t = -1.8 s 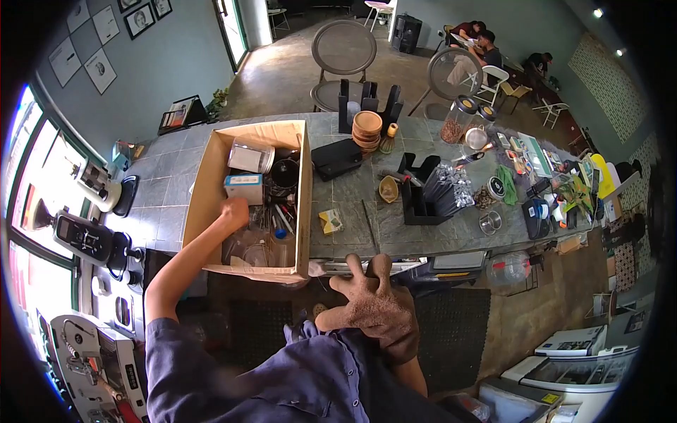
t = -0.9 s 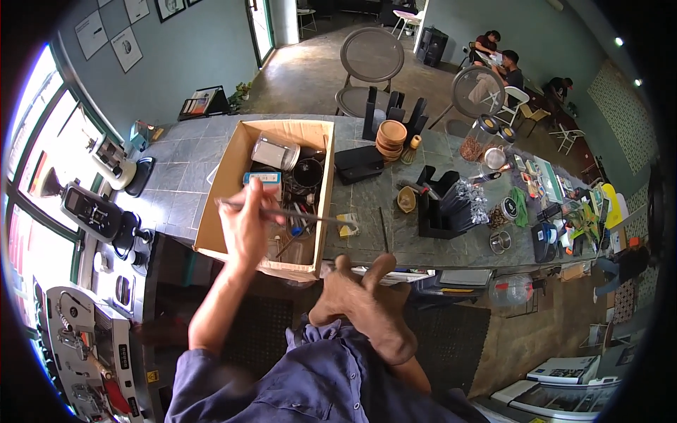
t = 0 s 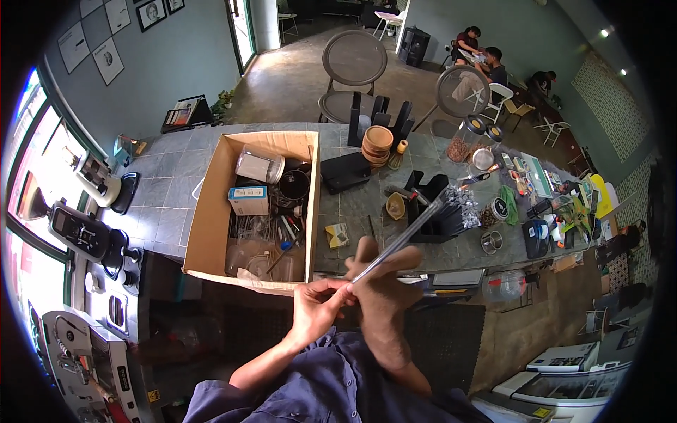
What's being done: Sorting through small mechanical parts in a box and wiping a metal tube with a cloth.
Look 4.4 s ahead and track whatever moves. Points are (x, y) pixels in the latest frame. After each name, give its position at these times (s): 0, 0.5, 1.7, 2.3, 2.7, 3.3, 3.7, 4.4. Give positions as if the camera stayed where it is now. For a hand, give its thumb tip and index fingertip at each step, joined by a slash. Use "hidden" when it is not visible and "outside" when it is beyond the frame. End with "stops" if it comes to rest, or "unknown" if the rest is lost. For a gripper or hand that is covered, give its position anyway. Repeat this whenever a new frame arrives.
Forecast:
brown cloth: (383, 296) (379, 299) (399, 279) (438, 293) (464, 293) (472, 296) (467, 298) (475, 295)
plastic-wrapped black straw: (401, 239) (385, 243) (391, 250) (410, 280) (444, 241) (443, 208) (440, 208) hidden
left hand: (350, 286)/(353, 287) (347, 286)/(348, 290) (349, 301)/(350, 303) (407, 268)/(403, 255) (441, 225)/(439, 225) (438, 195)/(436, 191) (439, 201)/(437, 195) (437, 218)/(433, 205)
right hand: (348, 278)/(356, 276) (342, 284)/(354, 273) (372, 262)/(378, 249) (405, 284)/(408, 267) (438, 285)/(440, 273) (457, 280)/(458, 284) (449, 282)/(448, 286) (450, 288)/(456, 279)

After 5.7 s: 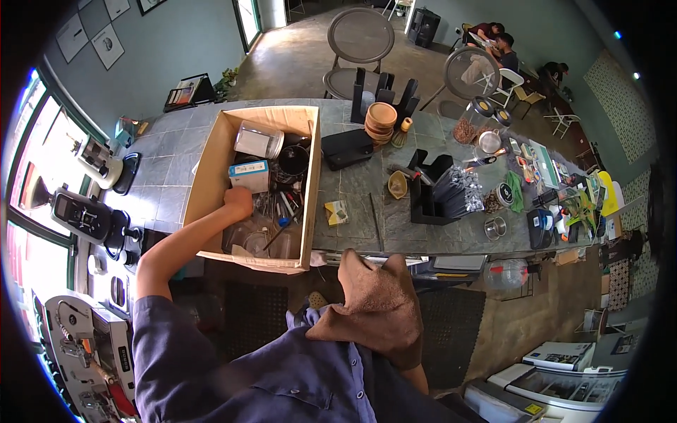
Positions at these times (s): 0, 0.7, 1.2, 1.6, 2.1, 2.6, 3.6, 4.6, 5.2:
brown cloth: (376, 305) (346, 297) (363, 290) (388, 274) (410, 256) (377, 283) (423, 293) (496, 277) (495, 272)
plastic-wrapped black straw: hidden (297, 211) (372, 233) (381, 255) (377, 266) (375, 266) (379, 255) (448, 189) hidden
left hand: (244, 207)/(242, 203) (260, 260)/(267, 265) (327, 287)/(334, 289) (330, 301)/(336, 300) (326, 310)/(332, 305) (342, 309)/(340, 303) (380, 239)/(379, 239) (447, 177)/(446, 171) (439, 190)/(431, 187)
right hand: (336, 311)/(364, 269) (311, 287)/(323, 252) (327, 277)/(341, 256) (376, 240)/(368, 230) (368, 251)/(369, 245) (332, 272)/(341, 262) (382, 285)/(406, 269) (482, 256)/(489, 267) (479, 247)/(485, 259)

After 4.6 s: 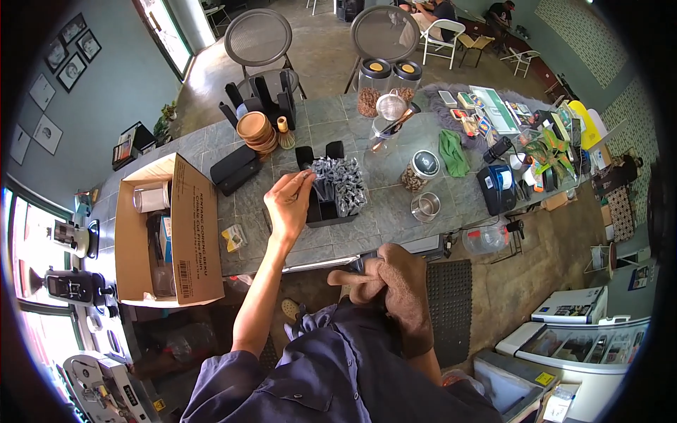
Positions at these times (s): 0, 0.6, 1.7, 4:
brown cloth: (399, 288) (398, 280) (254, 320) (217, 321)
left hand: (311, 178)/(309, 171) (323, 189)/(308, 190) (193, 281)/(191, 275) (223, 331)/(229, 330)
right hand: (372, 265)/(386, 276) (368, 253)/(380, 265) (231, 314)/(229, 315) (197, 305)/(207, 285)

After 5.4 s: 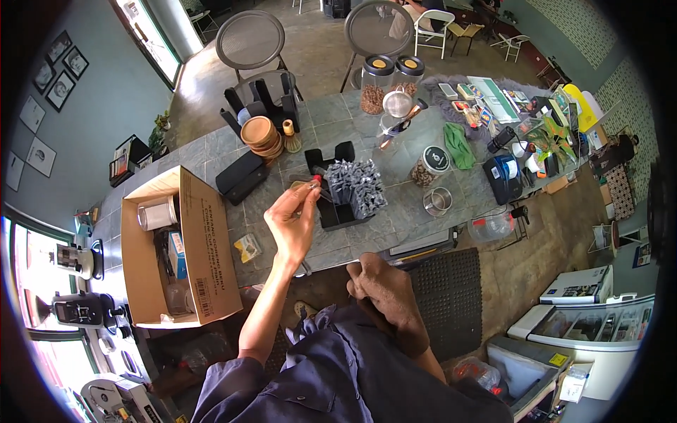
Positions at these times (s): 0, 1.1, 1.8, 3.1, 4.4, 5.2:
brown cloth: (389, 295) (390, 285) (334, 319) (282, 339) (273, 347) (276, 337)
plastic-wrapped black straw: hidden hidden hidden hidden (161, 256) (178, 248)
left hand: (313, 191)/(313, 184) (306, 234)/(295, 244) (244, 296)/(235, 286) (182, 251)/(180, 246) (156, 282)/(155, 283) (174, 264)/(176, 270)
right hand: (363, 269)/(367, 279) (366, 281)/(365, 261) (307, 322)/(293, 310) (263, 336)/(257, 344) (243, 343)/(246, 337) (255, 341)/(246, 312)

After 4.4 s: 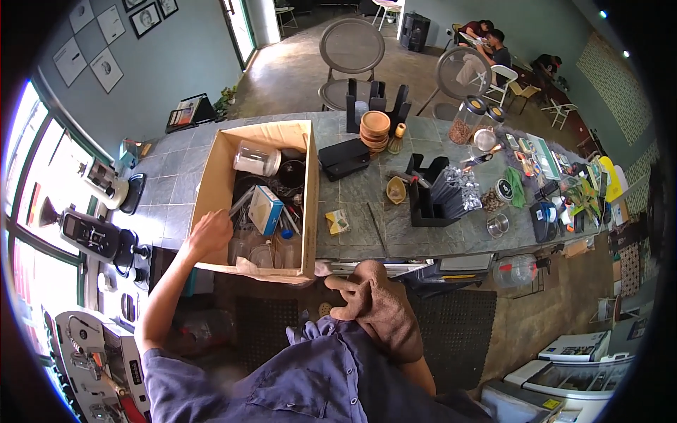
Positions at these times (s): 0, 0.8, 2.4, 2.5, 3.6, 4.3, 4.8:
brown cloth: (381, 307) (373, 302) (355, 288) (357, 287) (389, 268) (378, 287) (370, 314)
plastic-wrapped black straw: (240, 203) (273, 198) (347, 246) (347, 246) (348, 268) (352, 258) (337, 284)
left hand: (223, 227)/(219, 229) (263, 212)/(258, 221) (312, 297)/(319, 301) (312, 298)/(319, 302) (317, 310)/(322, 313) (314, 307)/(301, 289) (335, 290)/(335, 286)
right hand: (342, 302)/(354, 293) (344, 307)/(349, 272) (324, 285)/(333, 268) (326, 283)/(336, 265) (368, 239)/(372, 252) (356, 270)/(348, 275) (337, 303)/(336, 292)

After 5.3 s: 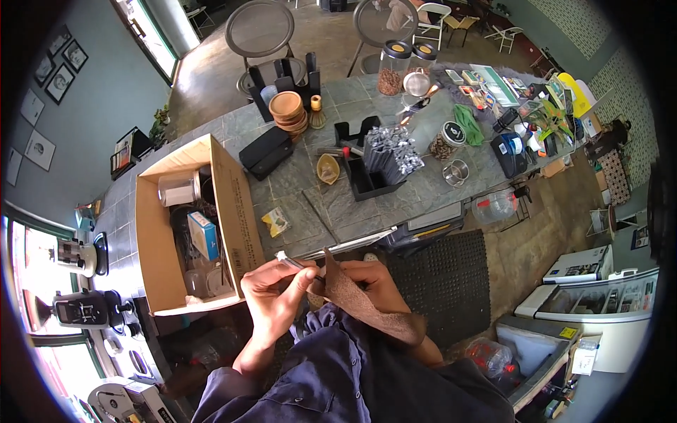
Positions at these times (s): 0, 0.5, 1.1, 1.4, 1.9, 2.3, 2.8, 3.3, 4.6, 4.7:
brown cloth: (360, 302) (424, 258) (432, 245) (431, 247) (430, 251) (418, 254) (376, 272) (322, 303) (318, 318) (311, 307)
plastic-wrapped black straw: (310, 271) (345, 167) (367, 163) hidden hidden hidden hidden hidden hidden hidden
plastic-wrapped black straw: hidden hidden hidden hidden hidden hidden hidden hidden (233, 247) (259, 251)
left hand: (308, 272)/(307, 266) (333, 160)/(336, 162) (364, 155)/(361, 151) (371, 163)/(365, 154) (368, 171)/(357, 172) (348, 209)/(342, 209) (205, 223)/(202, 223) (228, 273)/(222, 266) (230, 295)/(234, 298) (250, 302)/(258, 305)
right hand: (325, 290)/(321, 283) (411, 245)/(402, 242) (421, 238)/(413, 237) (418, 243)/(406, 243) (411, 249)/(406, 249) (389, 252)/(383, 244) (358, 281)/(350, 266) (309, 308)/(317, 293) (289, 285)/(285, 261) (288, 290)/(283, 266)

